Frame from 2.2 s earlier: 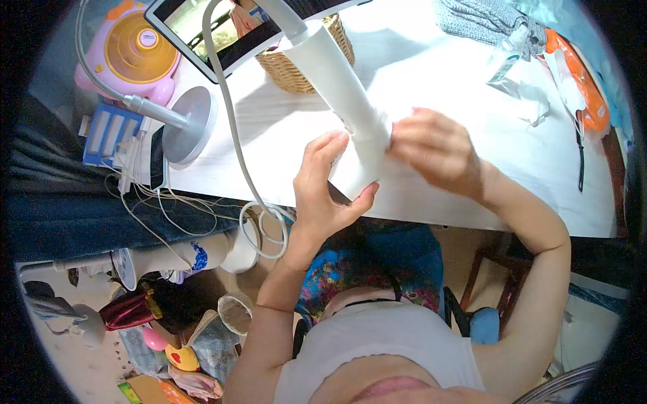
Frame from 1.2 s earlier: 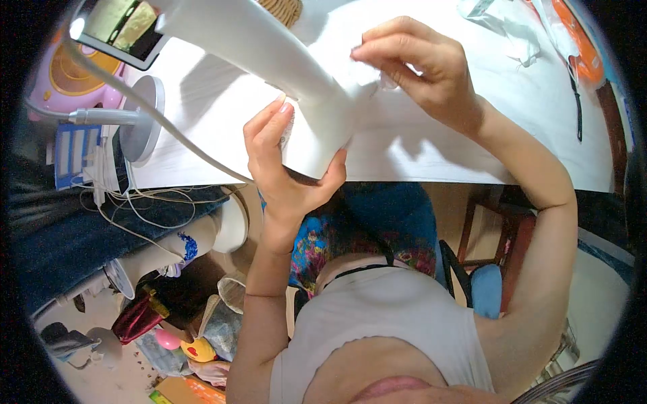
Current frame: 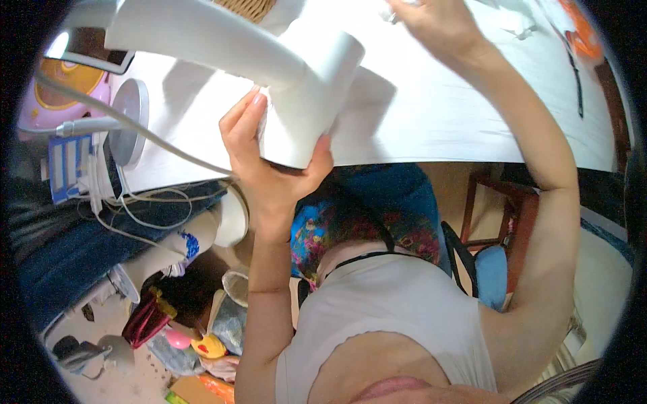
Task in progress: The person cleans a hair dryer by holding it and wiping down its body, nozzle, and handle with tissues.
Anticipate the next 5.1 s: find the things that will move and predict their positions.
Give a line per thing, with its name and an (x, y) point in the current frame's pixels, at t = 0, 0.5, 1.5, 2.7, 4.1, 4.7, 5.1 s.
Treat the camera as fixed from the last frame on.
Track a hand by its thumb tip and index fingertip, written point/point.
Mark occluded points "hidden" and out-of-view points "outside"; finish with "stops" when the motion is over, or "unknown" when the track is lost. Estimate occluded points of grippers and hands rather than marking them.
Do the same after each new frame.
white hair dryer: (285, 71) (279, 69) (286, 78) (286, 74) (287, 140) (288, 95) (279, 121)
crumpled white tissue: (392, 12) (412, 2) (412, 2) (325, 67) (254, 108) (322, 76) (268, 107)
small clear spray bottle: outside outside (381, 72) outside stops
left hand: (319, 135)/(260, 93) (320, 137)/(262, 92) (321, 135)/(259, 97) (321, 135)/(265, 94) (317, 136)/(253, 99) (317, 136)/(254, 98) (314, 136)/(247, 102)

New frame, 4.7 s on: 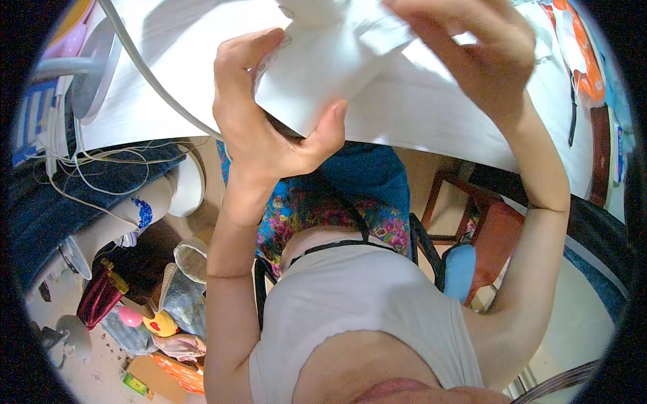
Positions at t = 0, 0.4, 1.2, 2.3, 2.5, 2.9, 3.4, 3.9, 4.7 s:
white hair dryer: (318, 40) (298, 69) (320, 31) (310, 31) (314, 18) (302, 42) (298, 111) (264, 101) (259, 40)
crumpled white tissue: (382, 28) (309, 41) (396, 3) (339, 25) (279, 90) (377, 45) (367, 85) (349, 74) (350, 83)
left hand: (337, 98)/(276, 32) (334, 98)/(265, 36) (327, 98)/(265, 33) (328, 115)/(266, 37) (326, 123)/(263, 43) (300, 127)/(262, 58) (350, 94)/(318, 15) (341, 100)/(307, 41) (338, 86)/(317, 34)
right hand: (403, 8)/outside (333, 25)/(334, 15) outside (368, 31)/(343, 17) (336, 119)/(303, 108) (403, 51)/(396, 37) (391, 79)/(388, 70) (377, 89)/(385, 79) (386, 90)/(387, 82)

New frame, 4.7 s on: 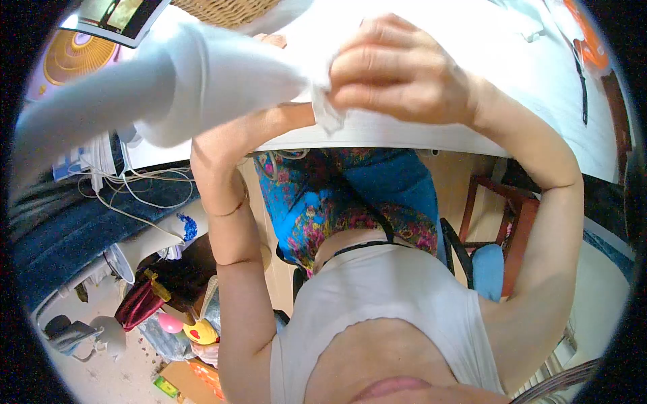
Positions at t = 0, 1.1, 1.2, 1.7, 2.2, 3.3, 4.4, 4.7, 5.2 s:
white hair dryer: (258, 79) (266, 93) (279, 97) (291, 74) (302, 89) (296, 72) (266, 50) (271, 60) (281, 56)
crumpled white tissue: (326, 101) (343, 82) (335, 87) (331, 102) hidden (344, 83) (347, 36) (353, 69) (356, 52)
left hand: (326, 103)/(300, 66) (315, 109)/(298, 64) (315, 103)/(296, 59) (327, 102)/(295, 52) (322, 100)/(289, 57) (330, 113)/(294, 70) (224, 107)/(274, 32) (248, 89)/(279, 37) (263, 79)/(286, 46)
right hand: (355, 101)/(352, 94) (370, 68)/(345, 61) (359, 90)/(348, 71) (346, 92)/(335, 91) (342, 88)/(341, 85) (345, 98)/(343, 80) (342, 32)/(331, 30) (362, 67)/(346, 53) (354, 51)/(354, 43)

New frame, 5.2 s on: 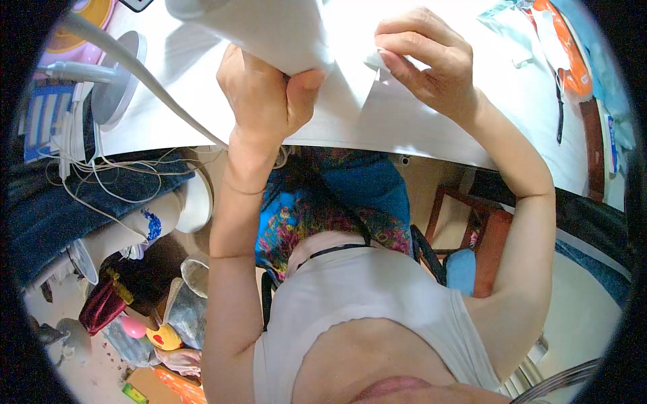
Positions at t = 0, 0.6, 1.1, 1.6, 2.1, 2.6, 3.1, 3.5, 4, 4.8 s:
white hair dryer: (308, 45) (311, 38) (322, 50) (306, 35) (297, 24) (301, 27) (303, 22) (306, 10) (314, 18) (317, 19)
crumpled white tissue: (374, 57) (345, 74) (405, 27) (405, 27) (405, 27) (405, 27) (388, 34) (329, 57) (358, 54) (369, 47)
small clear spray bottle: (497, 13) (497, 13) (494, 6) outside (400, 67) (483, 2) (489, 11) stops
left hand: (299, 62)/(305, 38) (320, 54)/(291, 27) (330, 58)/(306, 26) (346, 48)/(296, 34) (346, 38)/(291, 22) (344, 47)/(292, 25) (343, 39)/(294, 23) (342, 24)/(293, 21) (344, 31)/(295, 27) (347, 33)/(298, 27)
right hand: (374, 56)/(378, 48) (362, 86)/(369, 80) outside outside (385, 72)/(351, 26) outside (386, 28)/(380, 16) (345, 73)/(342, 69) (364, 55)/(358, 45) (372, 53)/(365, 40)

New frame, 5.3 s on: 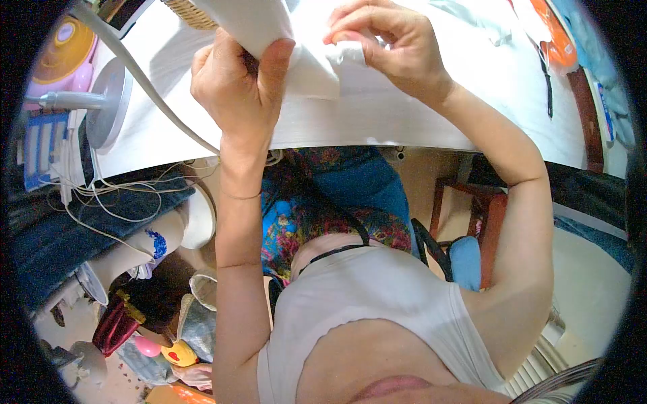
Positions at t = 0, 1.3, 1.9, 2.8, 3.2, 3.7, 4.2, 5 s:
white hair dryer: (278, 28) (283, 53) (286, 51) (280, 38) (295, 41) (313, 52) (294, 46) (290, 55)
crumpled white tissue: (349, 50) (360, 40) (351, 68) (363, 75) (361, 40) (361, 41) (339, 51) (299, 82)
left hand: (269, 32)/(256, 33) (282, 60)/(257, 40) (288, 54)/(279, 39) (276, 42)/(255, 31) (283, 46)/(258, 21) (284, 23)/(265, 17) (265, 42)/(261, 39) (317, 120)/(269, 63)
right hand: (337, 45)/(332, 37) (329, 30)/(326, 33) (349, 74)/(354, 63) (327, 80)/(333, 73) (337, 27)/(333, 26) (330, 51)/(343, 46) (328, 44)/(333, 37) (306, 60)/(311, 51)

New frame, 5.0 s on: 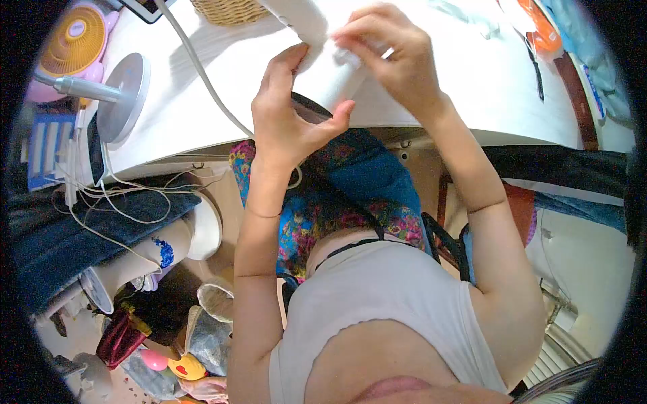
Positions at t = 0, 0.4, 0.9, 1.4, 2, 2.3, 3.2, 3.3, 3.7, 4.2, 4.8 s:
white hair dryer: (321, 42) (318, 44) (318, 37) (325, 39) (323, 43) (330, 59) (264, 59) (267, 57) (312, 43) (393, 12) (365, 97)
crumpled white tissue: (349, 50) (347, 47) (314, 100) (430, 30) (367, 38) (370, 38) (353, 43) (351, 44) (344, 47) (331, 26) (353, 92)
left hand: (344, 100)/(304, 48) (359, 95)/(287, 46) (366, 102)/(282, 53) (361, 104)/(269, 49) (375, 121)/(277, 57) (264, 65)/(274, 41) (248, 50)/(247, 56) (244, 48)/(243, 54) outside outside (429, 339)/(382, 226)
right hand: (339, 45)/(343, 37) (339, 49)/(338, 40) (321, 98)/(313, 89) (430, 14)/(430, 10) (367, 49)/(367, 31) (369, 51)/(367, 35) (307, 58)/(293, 50) (308, 60)/(295, 50) (352, 72)/(333, 55) (346, 73)/(327, 55) (332, 97)/(340, 69)

